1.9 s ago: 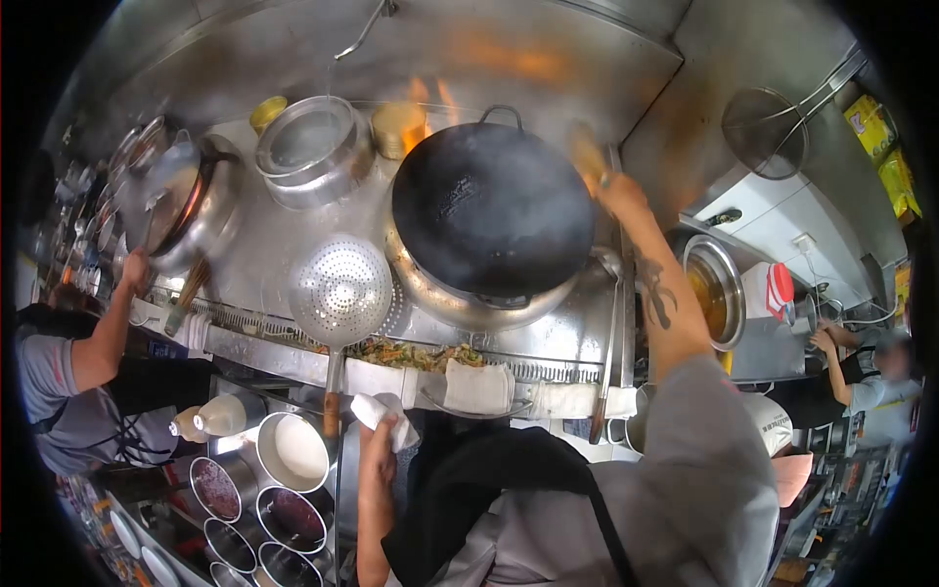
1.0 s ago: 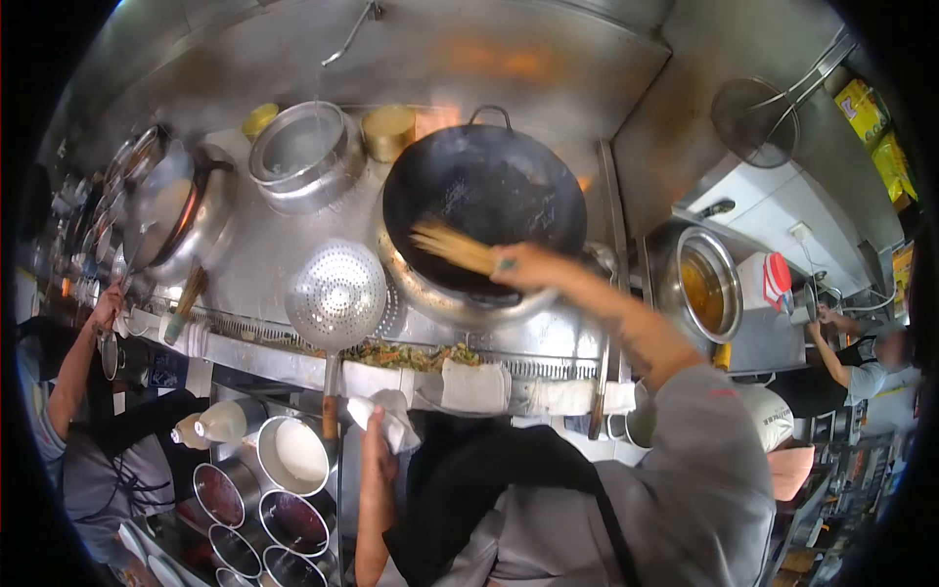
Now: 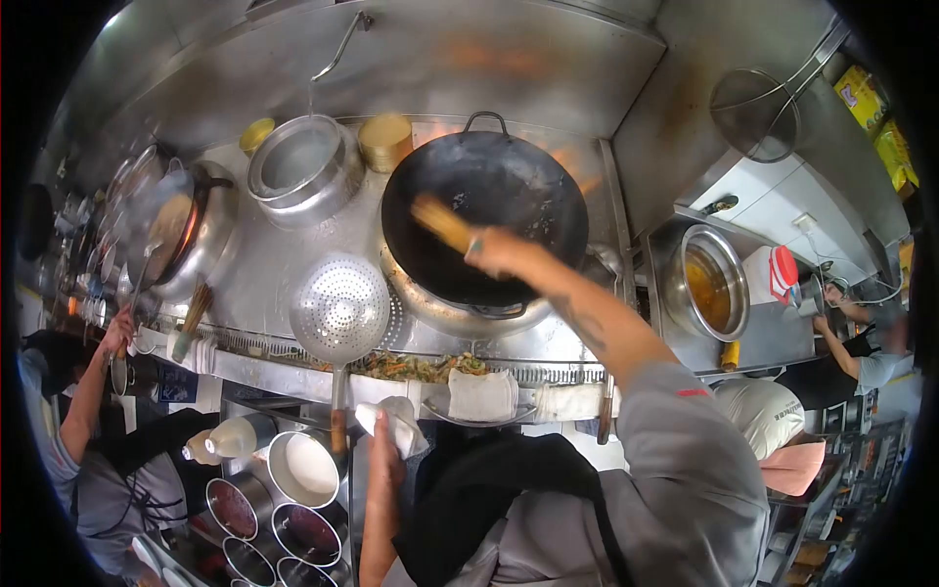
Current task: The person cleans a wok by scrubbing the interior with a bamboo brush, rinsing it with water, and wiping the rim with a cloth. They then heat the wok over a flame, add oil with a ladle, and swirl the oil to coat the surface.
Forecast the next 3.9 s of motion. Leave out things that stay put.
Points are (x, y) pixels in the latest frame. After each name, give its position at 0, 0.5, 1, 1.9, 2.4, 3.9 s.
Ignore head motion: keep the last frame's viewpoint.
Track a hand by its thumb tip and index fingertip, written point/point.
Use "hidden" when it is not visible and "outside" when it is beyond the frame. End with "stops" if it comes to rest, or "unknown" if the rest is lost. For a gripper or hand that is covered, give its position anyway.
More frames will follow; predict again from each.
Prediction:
black wok: (484, 217) (484, 217) (484, 217) (490, 217) (491, 216) (445, 251)
bamboo wok brush: (450, 230) (544, 158) (625, 202) (582, 364) stops
white cloth: (392, 423) (382, 428) (399, 415) (473, 347) (470, 345) (397, 428)
long steel ladle: (612, 338) (612, 338) (612, 338) (620, 339) (618, 337) (335, 92)
steel swivel faucet spout: (340, 51) (340, 51) (340, 51) (340, 51) (340, 51) (306, 54)
left hand: (376, 412)/(388, 406) (371, 421)/(378, 413) (378, 401)/(402, 394) (488, 342)/(485, 333) (484, 341)/(480, 330) (375, 406)/(398, 405)
right hand: (473, 260)/(473, 247) (542, 187)/(552, 185) (636, 235)/(643, 219) (605, 394)/(614, 384) (602, 411)/(608, 405) (367, 161)/(369, 161)

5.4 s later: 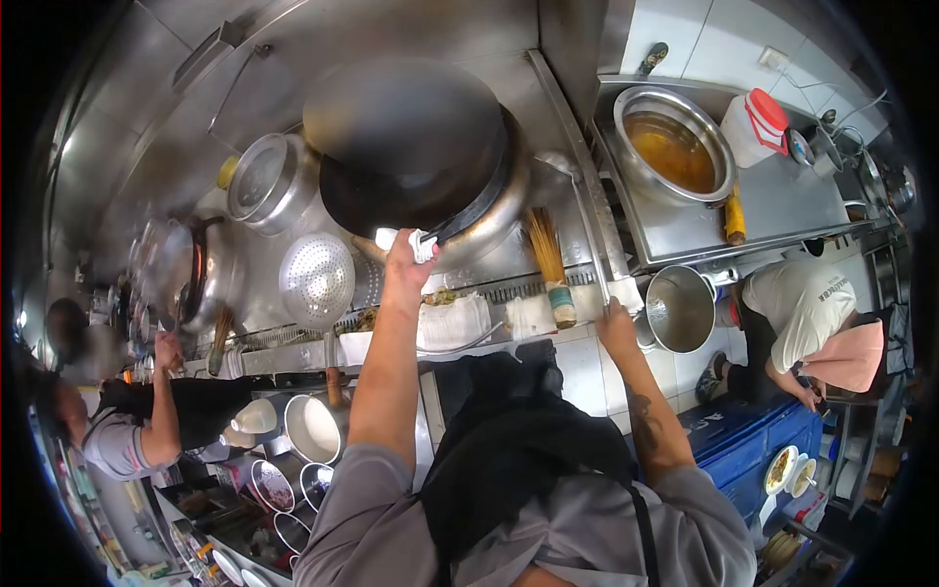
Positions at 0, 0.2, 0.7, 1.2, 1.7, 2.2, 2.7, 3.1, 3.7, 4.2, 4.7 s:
black wok: (414, 158) (407, 159) (406, 151) (418, 150) (424, 153) (405, 178) (392, 196) stops
white cloth: (406, 244) (412, 256) (412, 267) (414, 264) (419, 261) (427, 298) (416, 315) stops
left hand: (414, 229)/(417, 229) (417, 241)/(421, 239) (425, 254)/(424, 255) (423, 252)/(424, 251) (422, 247)/(426, 249) (435, 288)/(439, 285) (432, 313)/(428, 301) (434, 313)/(431, 301) (433, 314)/(430, 300) stops
right hand: (602, 320)/(614, 300) (568, 350)/(572, 343) (556, 335)/(554, 342) stops

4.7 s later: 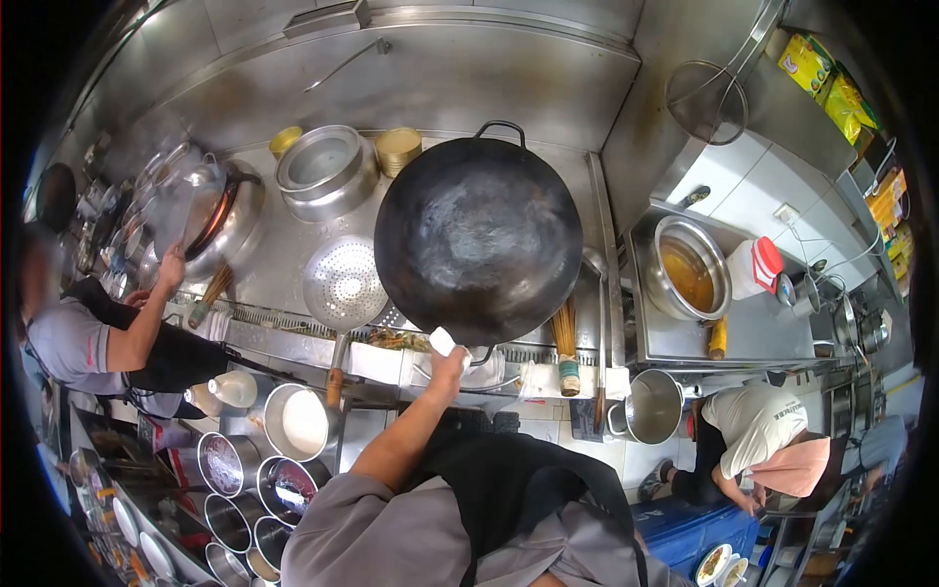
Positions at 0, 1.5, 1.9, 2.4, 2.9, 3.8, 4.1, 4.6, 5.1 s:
black wok: (478, 241) (485, 237) (509, 234) (534, 224) (523, 234) (519, 241) (509, 239) (497, 236) (504, 224)
white cloth: (448, 345) (446, 312) (459, 286) (478, 295) (467, 320) (473, 338) (467, 333) (461, 342) (460, 337)
left hand: (463, 350)/(455, 335) (452, 295)/(458, 298) (463, 266)/(474, 275) (479, 267)/(497, 282) (470, 294)/(486, 303) (481, 326)/(484, 329) (474, 320)/(478, 323) stops
right hand: (584, 463)/(581, 476) (571, 469)/(569, 480) (568, 479)/(564, 488) (560, 475)/(557, 482) (565, 470)/(560, 479) (579, 474)/(576, 481) (583, 482)/(581, 492) (582, 467)/(579, 475) (578, 473)/(576, 484)

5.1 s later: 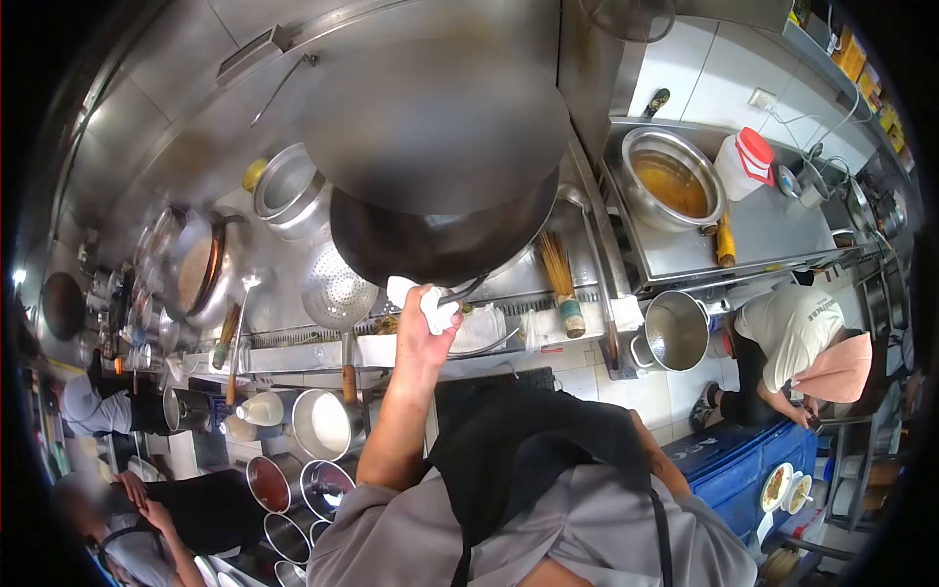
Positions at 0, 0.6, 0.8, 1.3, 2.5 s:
black wok: (445, 183) (444, 211) (443, 197) (441, 173) (445, 177)
white cloth: (424, 302) (441, 313) (434, 301) (439, 258) (405, 334)
left hand: (428, 285)/(433, 290) (443, 298)/(449, 299) (440, 284)/(444, 285) (443, 244)/(447, 246) (412, 352)/(393, 325)
right hand: (610, 415)/(612, 427) (610, 416)/(609, 428) (610, 415)/(610, 426) (597, 415)/(604, 417) (579, 448)/(583, 462)

